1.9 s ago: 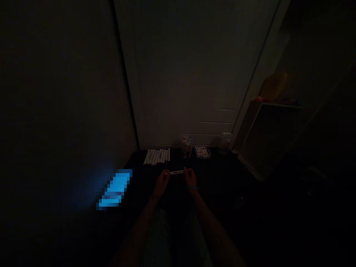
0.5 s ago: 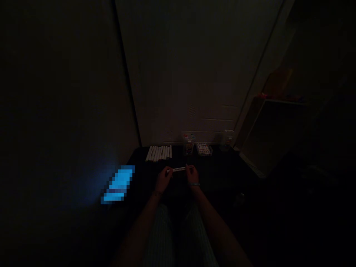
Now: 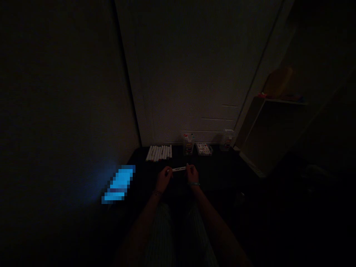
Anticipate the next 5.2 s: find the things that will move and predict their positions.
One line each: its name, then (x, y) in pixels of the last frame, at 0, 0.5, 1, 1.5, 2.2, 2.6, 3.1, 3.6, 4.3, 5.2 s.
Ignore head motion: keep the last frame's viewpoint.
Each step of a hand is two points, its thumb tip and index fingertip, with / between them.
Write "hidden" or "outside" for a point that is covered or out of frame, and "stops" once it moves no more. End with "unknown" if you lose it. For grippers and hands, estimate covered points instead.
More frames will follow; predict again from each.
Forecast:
white marker pen: (177, 169) (178, 170) (177, 169) (171, 170) (170, 173) (197, 130) (192, 135) (191, 138) (194, 135) hidden
left hand: (173, 170)/(173, 172) (171, 170)/(173, 172) (172, 171)/(173, 171) (174, 171)/(174, 169) (170, 173)/(169, 172) (169, 171)/(167, 169) (169, 172)/(170, 170) stops
right hand: (188, 166)/(187, 170) (188, 166)/(187, 170) (188, 166)/(187, 169) (180, 171)/(181, 172) (170, 176)/(170, 171) (202, 128)/(202, 127) (190, 130)/(192, 132) (191, 136)/(190, 134) (200, 136)/(194, 134) (192, 139)/(188, 135)

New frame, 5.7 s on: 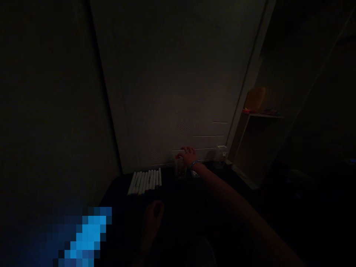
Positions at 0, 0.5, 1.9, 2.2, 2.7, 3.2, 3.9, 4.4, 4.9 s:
white marker pen: (160, 177) (160, 177) (170, 189) (169, 204) (169, 201) (172, 200) stops
right hand: (183, 159)/(179, 156) (185, 160)/(181, 152) (183, 192)/(178, 189) (185, 198)/(179, 197) (185, 196)/(181, 196) (187, 193)/(185, 203) (184, 195)/(183, 201) (186, 195)/(183, 196) (186, 194)/(183, 197)

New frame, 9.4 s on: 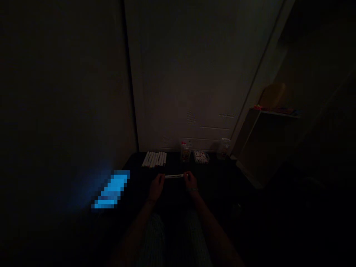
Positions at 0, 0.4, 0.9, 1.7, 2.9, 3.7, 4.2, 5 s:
left hand: (165, 176)/(166, 177) (164, 176)/(166, 177) (165, 176)/(166, 176) (175, 183)/(176, 181) (165, 175)/(165, 177) stops

